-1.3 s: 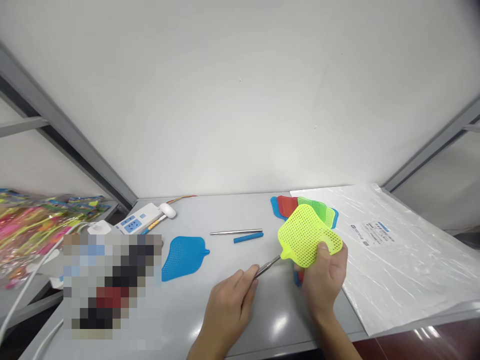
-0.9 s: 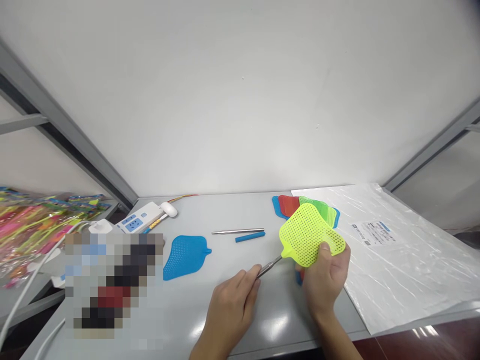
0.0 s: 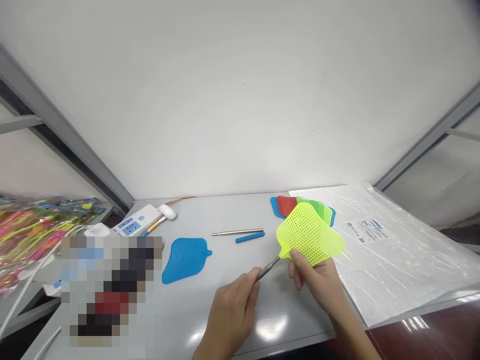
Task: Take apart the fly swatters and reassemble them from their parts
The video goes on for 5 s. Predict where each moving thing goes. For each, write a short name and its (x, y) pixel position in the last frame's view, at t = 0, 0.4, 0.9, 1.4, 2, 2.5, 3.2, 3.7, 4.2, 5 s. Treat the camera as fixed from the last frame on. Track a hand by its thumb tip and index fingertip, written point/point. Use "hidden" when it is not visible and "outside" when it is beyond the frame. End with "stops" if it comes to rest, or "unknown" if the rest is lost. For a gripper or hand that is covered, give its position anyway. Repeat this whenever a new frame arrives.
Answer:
neon yellow swatter head: (307, 234) (302, 237) (300, 241) (319, 247) (409, 275) hidden hidden hidden hidden hidden
telescopic rod with yellow grip: (259, 277) (257, 278) (256, 278) (281, 297) outside outside hidden hidden outside outside
left hand: (256, 286)/(263, 270) (254, 287)/(260, 273) (261, 279)/(264, 286) (283, 300)/(281, 320) outside outside unknown
right hand: (292, 251)/(294, 278) (284, 256)/(299, 291) (283, 256)/(280, 280) (299, 263)/(306, 288) (340, 336)/(324, 358) outside unknown

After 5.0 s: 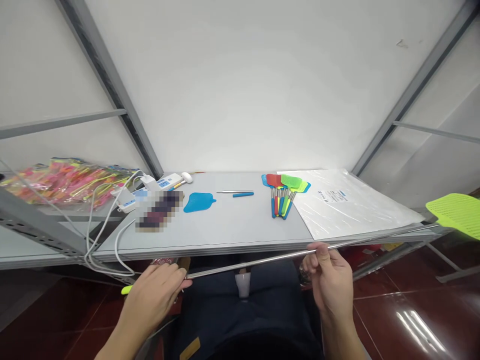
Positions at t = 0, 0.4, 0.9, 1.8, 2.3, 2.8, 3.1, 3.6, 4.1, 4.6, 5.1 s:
neon yellow swatter head: (457, 214) (451, 194) (453, 183) (445, 241) (430, 263) (381, 237) (366, 233) (322, 231) (278, 234) (279, 241) (312, 197)
telescopic rod with yellow grip: (281, 257) (298, 250) (296, 254) (288, 262) (297, 243) (267, 252) (252, 256) (235, 251) (205, 254) (210, 260) (274, 236)
left hand: (188, 278)/(183, 284) (215, 279)/(212, 279) (215, 289)/(208, 299) (170, 271)/(165, 288) (139, 220)/(140, 231) (165, 251)/(169, 271) (177, 253)/(178, 272) (161, 253)/(163, 269) (162, 253)/(157, 267) (162, 257)/(163, 276) (260, 249)/(262, 260)
right hand: (320, 247)/(311, 249) (276, 256)/(271, 255) (294, 251)/(288, 254) (337, 242)/(330, 247) (350, 230)/(345, 244) (303, 230)/(297, 245) (267, 232)/(259, 244) (298, 229)/(290, 230) (276, 246)/(260, 234) (272, 242)/(273, 235) (276, 224)/(275, 232)

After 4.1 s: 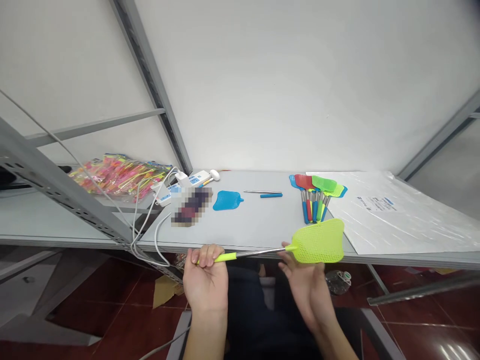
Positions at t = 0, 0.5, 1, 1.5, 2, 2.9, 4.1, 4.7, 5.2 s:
neon yellow swatter head: (317, 242) (316, 250) (358, 207) (316, 170) (312, 181) stops
telescopic rod with yellow grip: (240, 255) (246, 263) (311, 247) (312, 192) (312, 199) stops
telescopic rod for blue swatter: (263, 192) (263, 192) (263, 192) (263, 192) (263, 192) (260, 193) (290, 202) (299, 202) (304, 204)
blue handle grip: (271, 196) (271, 196) (271, 196) (271, 196) (271, 196) (264, 195) (272, 213) (270, 219) (270, 221)
left hand: (198, 249)/(195, 264) (201, 254)/(203, 276) (298, 257)/(300, 269) (314, 196)/(312, 207) (314, 202)/(311, 208) (267, 200)/(266, 195) (269, 213)/(267, 211) (270, 212)/(270, 218) (272, 215)/(273, 216)
right hand: (322, 258)/(298, 240) (316, 252)/(313, 243) (318, 232)/(315, 239) (321, 185)/(323, 198) (328, 186)/(328, 198) (268, 188)/(268, 189) (280, 202)/(283, 204) (295, 194)/(286, 202) (297, 193)/(288, 202)

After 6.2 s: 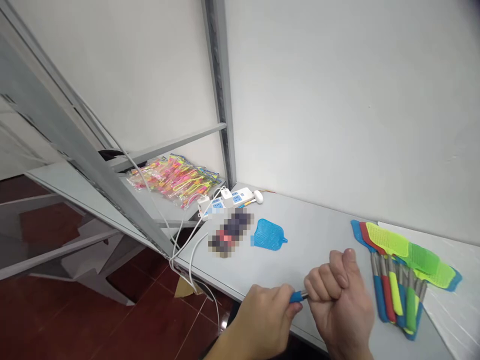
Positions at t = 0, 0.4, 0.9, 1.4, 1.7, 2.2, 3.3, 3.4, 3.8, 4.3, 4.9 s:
blue swatter head: (269, 235) (269, 235) (277, 252) (361, 239) (384, 239) (374, 248) (364, 254) (357, 261) (374, 274) (419, 313) hidden
telescopic rod for blue swatter: (309, 295) (243, 266) (241, 271) (304, 261) (332, 265) (339, 274) (326, 281) (325, 285) (335, 299) (352, 330) hidden
left hand: (294, 304)/(293, 311) (243, 281)/(251, 288) (240, 287)/(244, 292) (302, 274)/(294, 294) (327, 273)/(323, 296) (339, 282)/(339, 297) (325, 287)/(326, 304) (327, 289)/(328, 298) (341, 301)/(341, 328) (351, 342)/(353, 347) unknown
right hand: (350, 250)/(343, 283) (261, 238)/(254, 235) (275, 265)/(281, 250) (371, 251)/(371, 273) (381, 250)/(380, 262) (365, 252)/(368, 267) (350, 264)/(356, 289) (345, 269)/(351, 299) (358, 281)/(357, 321) (387, 321)/outside unknown

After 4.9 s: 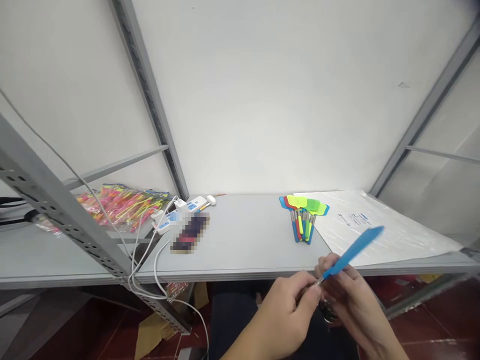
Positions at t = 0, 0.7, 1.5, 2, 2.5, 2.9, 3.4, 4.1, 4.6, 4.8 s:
blue swatter head: (355, 249) (394, 255) (442, 262) (406, 263) (435, 266) (451, 263) outside (479, 229) hidden hidden
telescopic rod for blue swatter: (317, 284) (339, 295) (358, 291) (323, 297) (310, 284) (322, 290) (345, 290) (350, 280) (348, 285) (356, 280)
blue handle grip: hidden hidden hidden (226, 348) (207, 310) (210, 325) (210, 329) (200, 330) (200, 324) (240, 305)
left hand: (320, 287)/(325, 307) (343, 309)/(344, 310) (329, 315)/(316, 329) (294, 318)/(284, 328) (270, 301)/(260, 310) (271, 308)/(263, 317) (273, 312)/(266, 319) (262, 310)/(255, 312) (254, 313)/(247, 320) (245, 309)/(237, 312)

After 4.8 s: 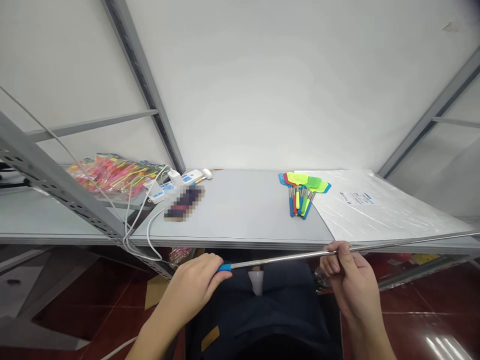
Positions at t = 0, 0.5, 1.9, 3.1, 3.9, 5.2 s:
blue swatter head: hidden hidden (359, 232) (298, 185) (306, 170) (281, 176)
telescopic rod for blue swatter: (345, 250) (347, 252) (283, 254) (291, 224) (303, 182) hidden
blue handle grip: (223, 268) (243, 278) (230, 268) (287, 252) hidden hidden
bunch of colorful fly swatters: (302, 192) (302, 192) (302, 192) (302, 192) (302, 192) (266, 186)
left hand: (228, 271)/(221, 274) (244, 283)/(238, 286) (234, 268)/(232, 273) (289, 257)/(293, 244) (303, 198)/(301, 189) (260, 190)/(261, 178)
right hand: (341, 244)/(328, 250) (285, 263)/(273, 264) (354, 237)/(339, 230) (287, 236)/(278, 242) (301, 185)/(305, 197) unknown

